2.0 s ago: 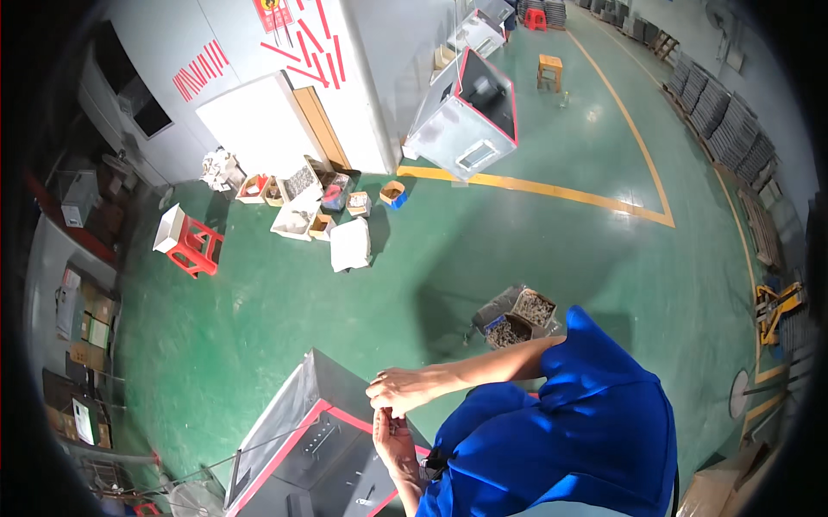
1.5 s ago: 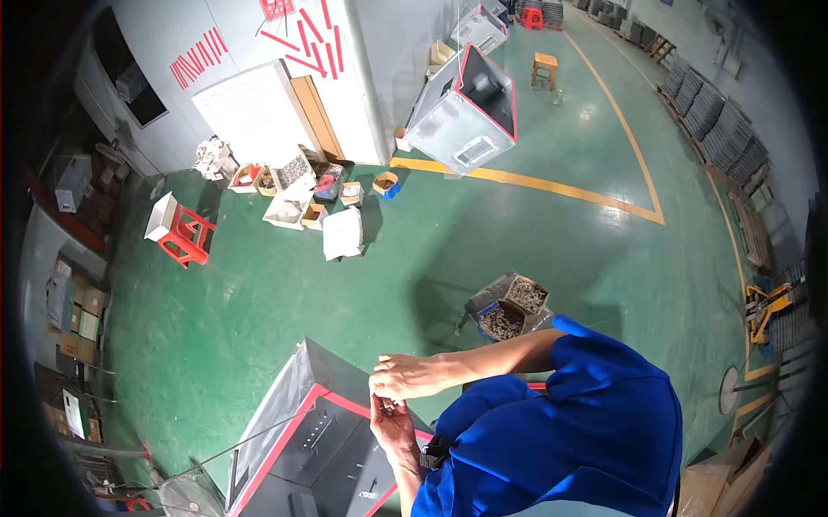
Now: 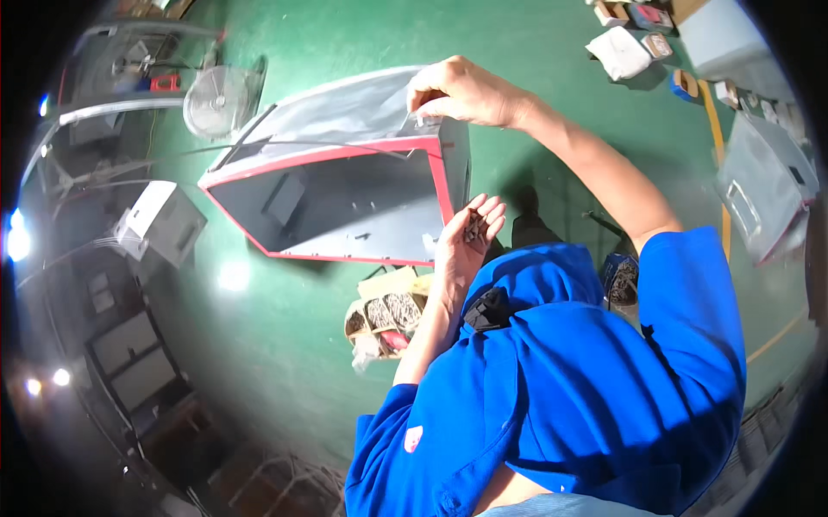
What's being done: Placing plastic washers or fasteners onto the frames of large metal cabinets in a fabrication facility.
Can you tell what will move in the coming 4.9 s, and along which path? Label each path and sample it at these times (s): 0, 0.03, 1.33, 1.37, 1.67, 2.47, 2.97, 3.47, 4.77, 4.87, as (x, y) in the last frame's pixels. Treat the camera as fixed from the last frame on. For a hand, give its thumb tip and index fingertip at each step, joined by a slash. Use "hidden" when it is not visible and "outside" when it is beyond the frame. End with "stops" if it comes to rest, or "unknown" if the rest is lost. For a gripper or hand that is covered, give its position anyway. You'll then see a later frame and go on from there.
gray metal cabinet with red rim: (343, 168) (342, 169) (360, 173) (360, 173) (360, 173) (357, 194) (370, 168) (370, 96) stops
handful of small plastic plugs: (475, 227) (474, 228) (486, 212) (489, 214) (465, 232) (457, 248) (438, 242) hidden hidden hidden
left hand: (464, 211)/(484, 197) (463, 210)/(483, 197) (460, 203)/(466, 195) (460, 204)/(466, 197) (444, 214)/(444, 194) (442, 225)/(431, 205) (424, 224)/(410, 204) (471, 206)/(489, 194) (667, 239)/(678, 243) (664, 239)/(674, 244)
right hand: (424, 114)/(419, 106) (422, 114)/(417, 106) (486, 196)/(486, 189) (486, 197)/(487, 191) (467, 164)/(466, 163) (441, 151)/(442, 147) (407, 148)/(418, 141) (487, 224)/(495, 213) (678, 271)/(683, 269) (678, 272)/(683, 269)

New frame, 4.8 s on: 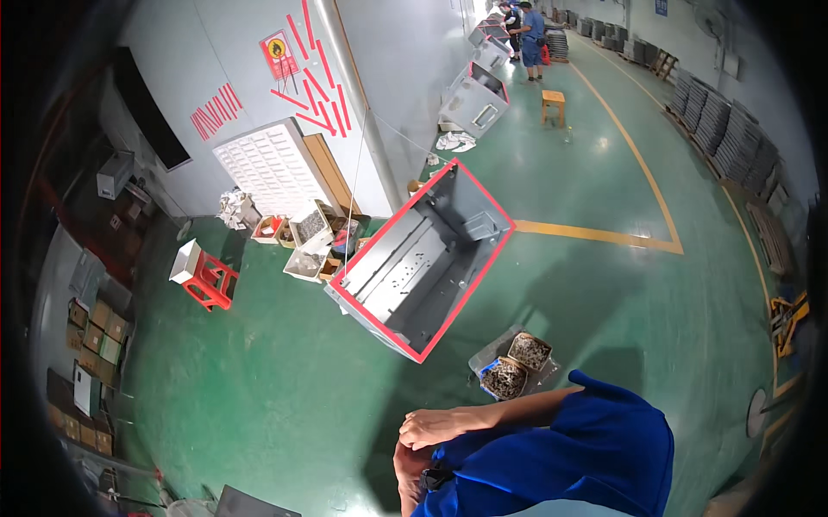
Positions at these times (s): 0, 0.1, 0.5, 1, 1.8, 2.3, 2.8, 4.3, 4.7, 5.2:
left hand: (402, 437)/(411, 427) (403, 438)/(413, 429) (392, 445)/(402, 438) (372, 446)/(381, 441) (363, 444)/(368, 442) (363, 444)/(384, 443) (364, 442)/(393, 439) (430, 378)/(437, 362) (447, 360)/(454, 345) (456, 350)/(466, 347)
right hand: (413, 448)/(416, 442) (414, 449)/(416, 442) (397, 459)/(398, 454) (382, 466)/(372, 460) (360, 462)/(361, 458) (354, 473)/(344, 453) (371, 474)/(361, 468) (438, 376)/(430, 373) (456, 363)/(450, 359) (464, 337)/(464, 334)

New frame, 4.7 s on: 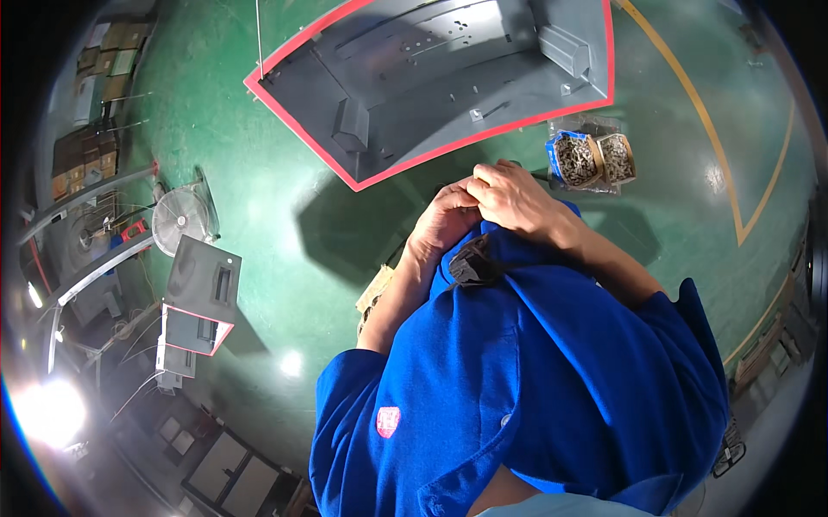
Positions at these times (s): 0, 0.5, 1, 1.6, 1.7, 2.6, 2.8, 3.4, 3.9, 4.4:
gray metal cabinet with red rim: (433, 78) (433, 78) (458, 44) (447, 38) (440, 38) (492, 38) (495, 42) (491, 38) (470, 52) (437, 85)
handful of small plastic plugs: hidden hidden (455, 193) (458, 197) (463, 195) (528, 161) (513, 168) (496, 183) (483, 189) hidden
left hand: (475, 199)/(493, 184) (492, 186)/(504, 186) (450, 176)/(460, 169) (451, 181)/(459, 174) (455, 181)/(463, 172) (511, 138)/(526, 146) (498, 143)/(514, 153) (482, 159)/(494, 170) (471, 166)/(482, 175) (455, 174)/(467, 184)
right hand: (482, 201)/(479, 193) (508, 185)/(510, 180) (616, 11)/(615, 8) outside outside outside outside outside (592, 4)/outside (540, 19)/(540, 17)

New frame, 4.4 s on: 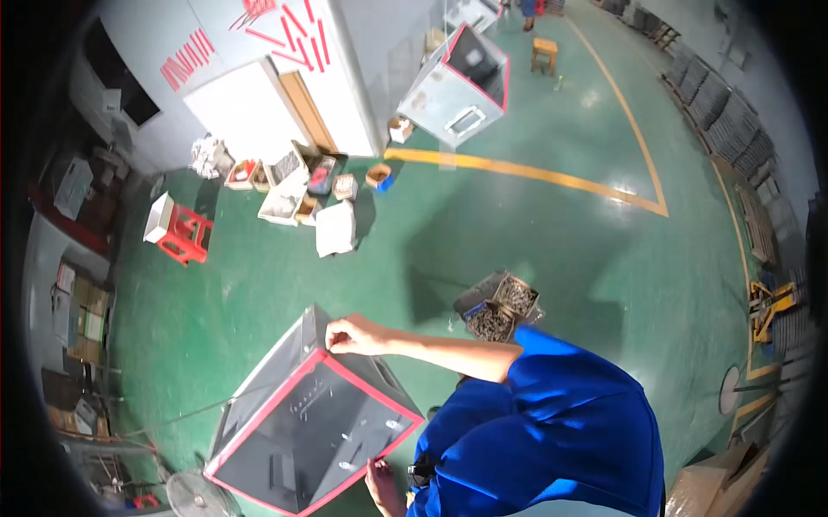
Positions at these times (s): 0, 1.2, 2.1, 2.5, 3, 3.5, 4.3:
gray metal cabinet with red rim: (310, 416) (303, 438) (305, 448) (305, 448) (304, 443) (299, 432) (308, 413)
handful of small plastic plugs: hidden hidden (367, 402) (377, 400) (387, 398) (388, 414) hidden
left hand: (366, 462)/(379, 465) (381, 471)/(385, 467) (336, 420)/(352, 383) unknown
right hand: (332, 349)/(333, 346) (308, 343)/(313, 350) (355, 382)/(345, 380) (397, 370)/(390, 366) (321, 369)/(322, 364) (323, 396)/(319, 388) (397, 373)/(399, 366)

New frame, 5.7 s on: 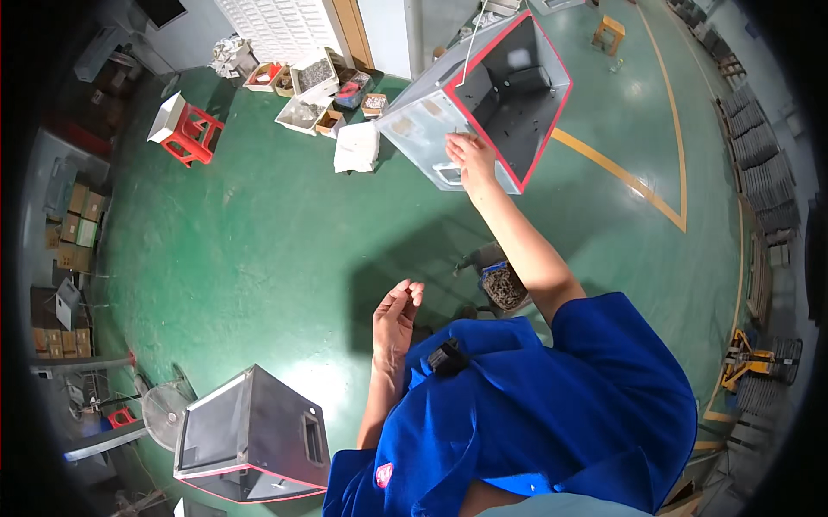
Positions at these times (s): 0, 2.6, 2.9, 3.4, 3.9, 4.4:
gray metal cabinet with red rim: (476, 106) (438, 108) (447, 118) (464, 121) (472, 123) (462, 126)
left hand: (401, 295)/(409, 283) (359, 202)/(408, 176) (367, 194)/(408, 176) (377, 204)/(407, 185) (380, 214)/(406, 194) (382, 213)/(405, 197)
right hand: (451, 137)/(458, 138) (411, 202)/(407, 199) (406, 115)/(402, 110) (426, 108)/(422, 104) (409, 114)/(405, 111) (364, 112)/(368, 108)

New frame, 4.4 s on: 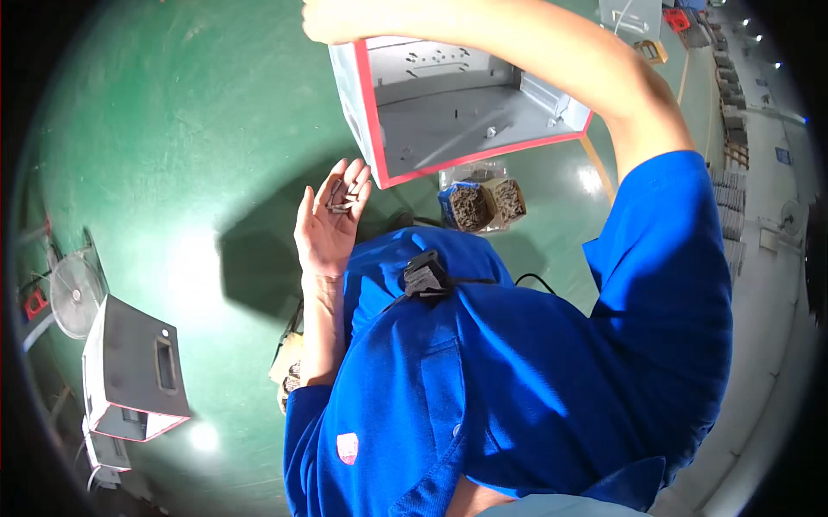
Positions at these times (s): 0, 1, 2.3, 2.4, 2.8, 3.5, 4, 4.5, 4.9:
gray metal cabinet with red rim: (453, 90) (357, 109) (357, 109) (357, 109) (357, 109) (313, 125) (313, 137) stops
handful of small plastic plugs: (340, 198) (412, 197) hidden hidden (355, 234) (366, 243) (374, 249) (399, 224) (420, 204)
left hand: (307, 188)/(344, 164) (371, 162)/(431, 162) (374, 203)/(393, 202) (367, 204)/(386, 205) (357, 217)/(369, 211) (311, 245)/(314, 243) (369, 239)/(374, 239) (389, 219)/(398, 220) (403, 198)/(413, 201)
right hand: (332, 31)/(339, 27) (437, 199)/(438, 192) (376, 233)/(376, 226) (373, 233)/(372, 227) (410, 202)/(410, 198) (446, 193)/(454, 182) (442, 184)/(444, 179) (456, 178)/(457, 181) (449, 179)/(455, 181)

